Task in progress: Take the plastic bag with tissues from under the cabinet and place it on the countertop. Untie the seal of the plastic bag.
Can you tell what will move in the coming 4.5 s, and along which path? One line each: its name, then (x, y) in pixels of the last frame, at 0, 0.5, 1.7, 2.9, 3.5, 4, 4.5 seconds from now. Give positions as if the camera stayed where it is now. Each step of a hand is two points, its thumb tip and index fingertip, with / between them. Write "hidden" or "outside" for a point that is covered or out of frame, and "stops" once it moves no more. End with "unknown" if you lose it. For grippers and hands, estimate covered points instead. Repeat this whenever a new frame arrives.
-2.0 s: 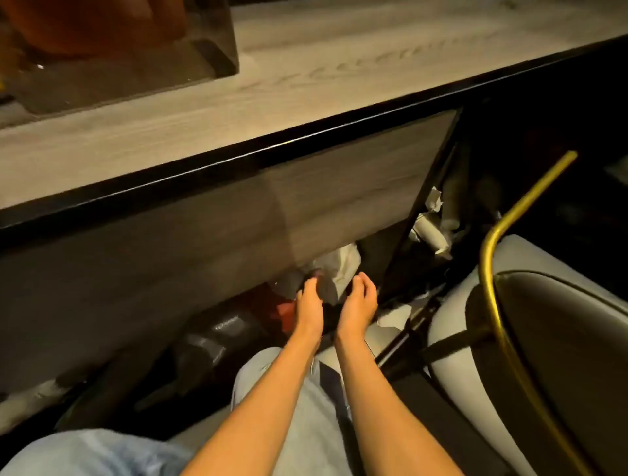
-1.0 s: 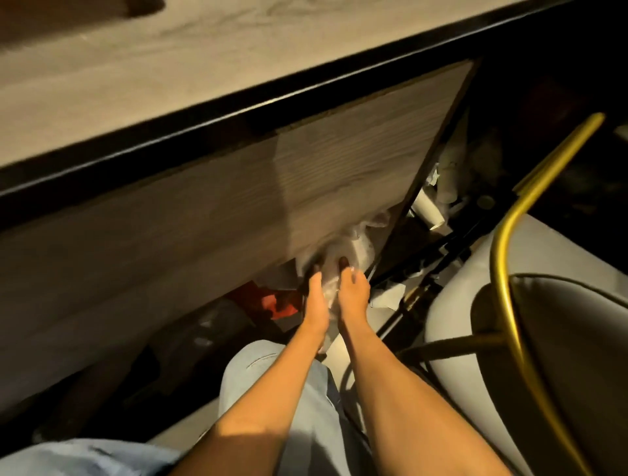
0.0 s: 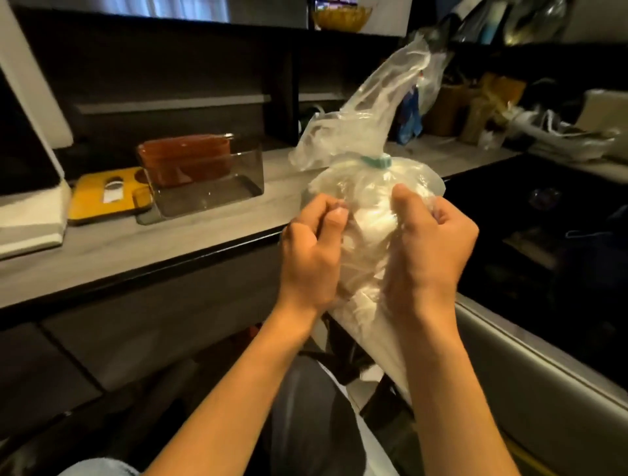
clear plastic bag of tissues: (371, 221) (356, 85) (355, 127) (342, 118) (342, 118) (337, 118) (338, 114)
light blue sealing clip: (375, 161) (367, 18) (309, 90) (309, 135) (324, 130) (368, 130) (369, 89)
left hand: (341, 200)/(350, 224) (305, 75)/(318, 77) (315, 107)/(317, 106) (286, 125)/(305, 139) (293, 129)/(312, 141) (310, 118)/(310, 116) (332, 89)/(336, 89)
right hand: (396, 183)/(402, 220) (388, 43)/(400, 71) (322, 92)/(318, 90) (320, 141)/(318, 134) (342, 126)/(337, 127) (378, 125)/(379, 118) (379, 102)/(383, 90)

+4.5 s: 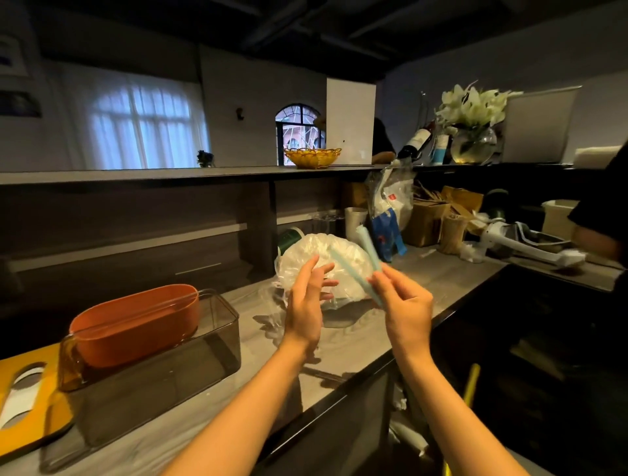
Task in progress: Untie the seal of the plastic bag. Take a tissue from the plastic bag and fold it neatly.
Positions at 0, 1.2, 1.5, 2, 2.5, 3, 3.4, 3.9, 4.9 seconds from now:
clear plastic bag of tissues: (326, 267) (326, 267) (326, 267) (315, 271) (334, 280) (333, 279) (330, 277) (333, 274) (323, 297)
light blue sealing clip: (365, 267) (242, 295) (250, 332) (244, 332) stops
left hand: (322, 265)/(324, 256) (210, 264)/(226, 271) (205, 264)/(226, 265) (269, 248)/(287, 248) (298, 259)/(301, 276) (285, 231)/(297, 242) (291, 213)/(293, 229) (304, 219)/(319, 247) (306, 253)/(279, 258)
right hand: (377, 275)/(378, 261) (258, 301)/(254, 308) (250, 313)/(253, 311) (340, 249)/(347, 241) (378, 269)/(372, 255) (392, 217)/(362, 225) (377, 245)/(372, 256) (357, 229)/(354, 243) (337, 271)/(347, 255)

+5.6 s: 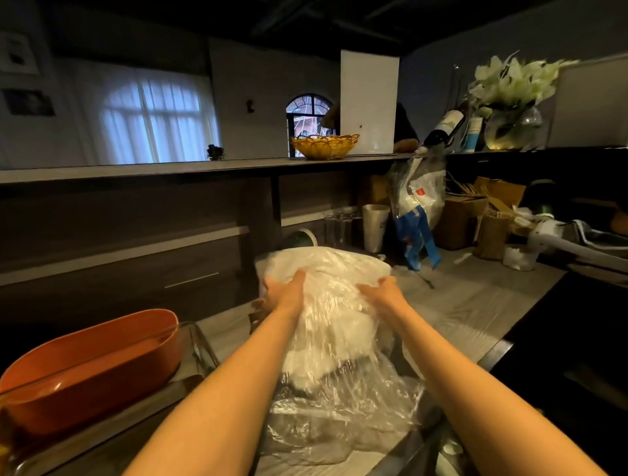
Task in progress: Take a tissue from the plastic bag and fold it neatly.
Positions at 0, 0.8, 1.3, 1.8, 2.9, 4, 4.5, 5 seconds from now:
clear plastic bag of tissues: (332, 324) (332, 324) (329, 315) (326, 311) (334, 361) (309, 321) (309, 314) (304, 304)
left hand: (303, 268)/(268, 275) (300, 262)/(289, 249) (296, 244)/(277, 248) (302, 278)/(285, 273) (303, 355)/(311, 376) (289, 335)/(310, 337) (283, 327)/(289, 301) (267, 319)/(273, 297)
right hand: (357, 281)/(379, 279) (351, 258)/(356, 272) (337, 244)/(348, 244) (354, 287)/(371, 289) (391, 342)/(395, 386) (362, 343)/(353, 342) (342, 272)/(334, 278) (297, 301)/(324, 298)

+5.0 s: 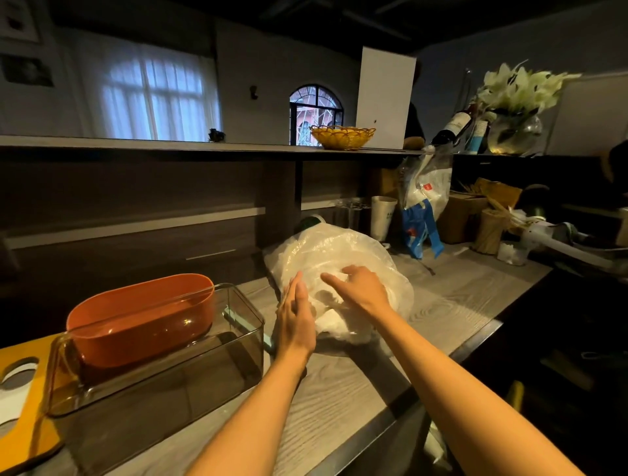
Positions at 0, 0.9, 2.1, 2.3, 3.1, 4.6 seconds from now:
clear plastic bag of tissues: (336, 270) (331, 304) stops
stack of white tissues: hidden (360, 226) (391, 336) (392, 329) (325, 328) (330, 347)
single white tissue: hidden (348, 332) (364, 414) (342, 370) hidden hidden
left hand: (299, 283)/(299, 268) (310, 278)/(326, 284) (364, 402)/(354, 399) (343, 349)/(341, 355) (291, 317)/(323, 312) (309, 321)/(305, 310)
right hand: (320, 273)/(341, 274) (359, 224)/(354, 227) (393, 329)/(391, 330) (393, 323)/(390, 318) (342, 316)/(340, 320) (348, 319)/(349, 317)

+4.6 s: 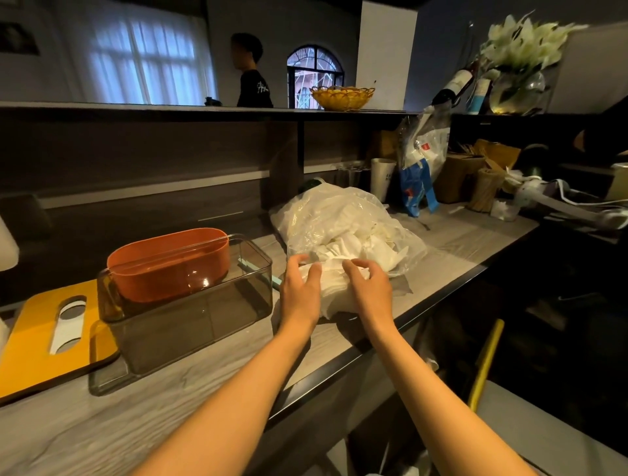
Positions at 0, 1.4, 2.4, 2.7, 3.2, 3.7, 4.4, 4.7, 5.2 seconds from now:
stack of white tissues: (333, 283) (338, 288) (307, 267) (308, 266) (315, 260) (311, 267) (305, 260) (309, 263) (312, 263)
left hand: (314, 260)/(311, 252) (345, 274)/(351, 276) (302, 258)/(306, 257) (294, 251)/(305, 252) (315, 254)/(320, 254) (302, 245)/(322, 250) (315, 262)/(315, 254) (301, 247)/(314, 250) (321, 264)/(318, 256)
right hand: (348, 258)/(349, 259) (345, 261)/(346, 244) (355, 239)/(356, 248) (360, 196)/(354, 199) (344, 224)/(346, 227) (328, 253)/(326, 238) (371, 240)/(368, 236) (336, 255)/(332, 244) (329, 260)/(332, 246)

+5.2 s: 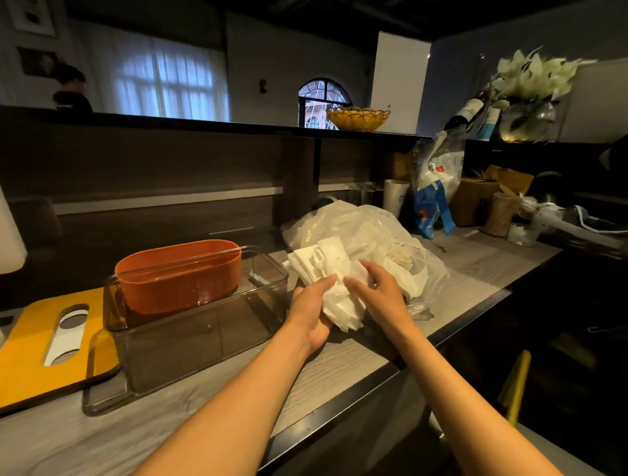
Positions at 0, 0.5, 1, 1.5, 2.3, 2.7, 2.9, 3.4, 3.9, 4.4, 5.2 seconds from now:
stack of white tissues: (329, 280) (324, 286) (322, 282) (326, 281) (333, 280) (331, 282) (332, 280) (333, 272) (329, 276) (342, 280) (349, 302)
left hand: (339, 281)/(334, 273) (326, 268)/(327, 271) (318, 269)/(320, 266) (315, 268)/(324, 265) (306, 258)/(332, 261) (344, 272)/(338, 267) (324, 267)/(334, 266) (323, 264)/(327, 261) (325, 271)/(327, 268) (304, 255)/(334, 259) (359, 299)/(355, 293)
right hand: (347, 276)/(351, 262) (338, 286)/(339, 266) (387, 269)/(385, 266) (357, 280)/(353, 277) (345, 238)/(350, 225) (345, 255)/(340, 246) (365, 246)/(358, 236) (378, 244)/(355, 249) (381, 244)/(370, 252) (337, 231)/(328, 235) (348, 268)/(344, 266)

